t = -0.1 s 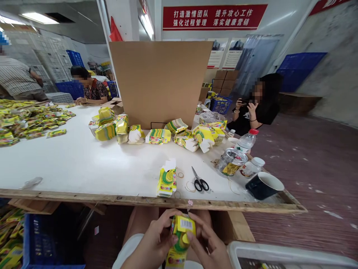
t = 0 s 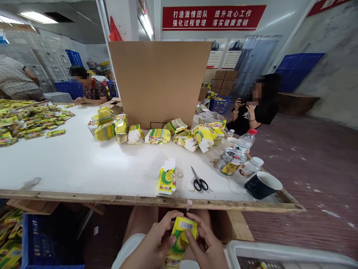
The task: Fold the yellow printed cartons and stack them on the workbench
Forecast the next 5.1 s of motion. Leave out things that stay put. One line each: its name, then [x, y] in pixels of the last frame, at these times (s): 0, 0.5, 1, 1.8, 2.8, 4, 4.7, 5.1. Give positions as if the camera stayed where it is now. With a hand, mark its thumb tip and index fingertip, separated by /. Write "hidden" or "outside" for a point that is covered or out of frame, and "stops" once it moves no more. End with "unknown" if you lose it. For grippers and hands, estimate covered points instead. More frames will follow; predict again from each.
yellow printed carton: [181, 239] [181, 244] [237, 261] hidden hidden hidden hidden hidden
yellow printed carton: [167, 179] [167, 179] [167, 179] [187, 217] [183, 223] [184, 235] [181, 240] [186, 241]
left hand: [179, 235]/[184, 215] [181, 236]/[181, 211] [183, 221]/[182, 199] [173, 234]/[176, 216] [180, 221]/[172, 198] [180, 242]/[185, 214] [180, 236]/[182, 210] [187, 240]/[187, 213]
right hand: [187, 229]/[187, 214] [192, 227]/[191, 211] [240, 243]/[234, 235] [192, 222]/[190, 215] [187, 226]/[187, 222] [191, 229]/[192, 213] [191, 225]/[189, 212] [194, 223]/[192, 216]

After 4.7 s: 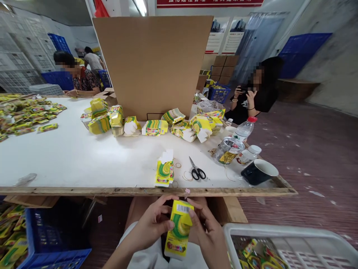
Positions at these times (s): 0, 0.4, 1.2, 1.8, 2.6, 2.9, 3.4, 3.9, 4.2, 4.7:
yellow printed carton: [164, 170] [164, 170] [165, 171] [179, 192] [170, 206] [172, 211] [179, 235] [179, 236] [184, 239] [183, 232]
left hand: [178, 225]/[180, 200] [185, 228]/[185, 202] [157, 184]/[165, 178] [166, 210]/[171, 193] [169, 199]/[175, 197] [169, 211]/[161, 185] [176, 237]/[174, 200] [179, 232]/[183, 209] [183, 235]/[184, 206] [183, 227]/[187, 201]

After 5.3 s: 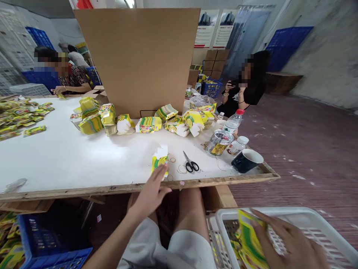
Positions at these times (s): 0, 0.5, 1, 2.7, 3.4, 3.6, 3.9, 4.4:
yellow printed carton: [160, 161] [178, 189] [167, 209] [172, 224] [252, 238] hidden hidden hidden
yellow printed carton: hidden [159, 165] [159, 165] [159, 165] [159, 165] [159, 166] [178, 192] [165, 211]
left hand: [169, 189]/[171, 171] [164, 209]/[173, 200] [164, 203]/[175, 195] [171, 219]/[175, 198] [163, 186]/[164, 169] [152, 178]/[159, 172] [161, 213]/[173, 205] [162, 207]/[173, 200]
right hand: [245, 221]/[244, 210] [188, 199]/[182, 194] [175, 208]/[175, 202] [179, 208]/[179, 196] [251, 223]/[251, 210] [231, 220]/[230, 212] [186, 200]/[181, 195] [175, 208]/[175, 202]

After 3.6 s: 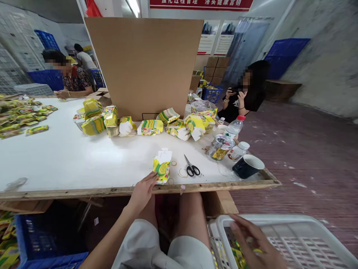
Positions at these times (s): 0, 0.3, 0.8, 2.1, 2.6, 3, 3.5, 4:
yellow printed carton: [162, 169] [182, 195] [169, 213] [175, 222] [178, 230] [261, 239] hidden hidden
yellow printed carton: hidden [161, 167] [161, 167] [161, 167] [161, 167] [161, 167] [182, 195] [173, 217]
left hand: [154, 180]/[160, 175] [162, 217]/[176, 208] [165, 210]/[176, 203] [172, 220]/[174, 202] [175, 222]/[175, 200] [170, 193]/[170, 174] [166, 226]/[176, 219] [168, 212]/[178, 202]
right hand: [234, 226]/[232, 218] [188, 204]/[183, 198] [177, 212]/[177, 206] [189, 209]/[183, 201] [179, 212]/[181, 201] [236, 229]/[239, 217] [185, 204]/[183, 198] [178, 215]/[176, 208]

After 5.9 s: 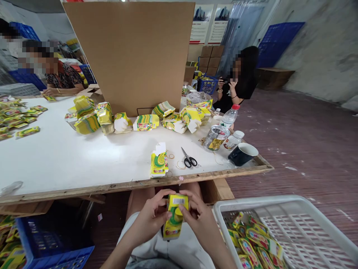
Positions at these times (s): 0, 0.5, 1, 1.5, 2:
yellow printed carton: [175, 215] [181, 220] hidden hidden hidden
yellow printed carton: [159, 161] [159, 161] [160, 162] [184, 184] [171, 199]
left hand: [176, 214]/[179, 196] [182, 220]/[181, 196] [156, 176]/[162, 171] [172, 213]/[180, 200] [170, 204]/[180, 188]
right hand: [181, 204]/[180, 193] [186, 202]/[184, 192] [208, 203]/[206, 203] [187, 192]/[185, 188] [178, 200]/[178, 191]

